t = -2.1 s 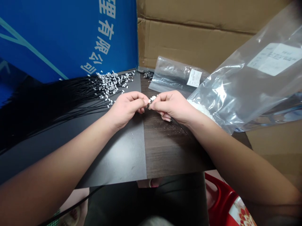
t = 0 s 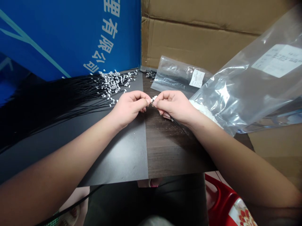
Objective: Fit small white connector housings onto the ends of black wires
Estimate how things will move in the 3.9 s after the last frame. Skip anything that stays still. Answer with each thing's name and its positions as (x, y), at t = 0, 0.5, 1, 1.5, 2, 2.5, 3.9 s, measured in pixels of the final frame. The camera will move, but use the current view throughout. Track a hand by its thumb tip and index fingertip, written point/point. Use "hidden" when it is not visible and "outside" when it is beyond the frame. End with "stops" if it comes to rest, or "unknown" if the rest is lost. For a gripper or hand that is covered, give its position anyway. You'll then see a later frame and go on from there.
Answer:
bunch of thin black wires with white ends: (179, 125) (178, 125) (178, 125) (178, 126) (178, 127) (176, 132) (175, 131)
right hand: (153, 107)/(156, 105) (153, 107)/(155, 105) (153, 106)/(155, 105) (155, 100)/(156, 101) (154, 105)/(154, 107) stops

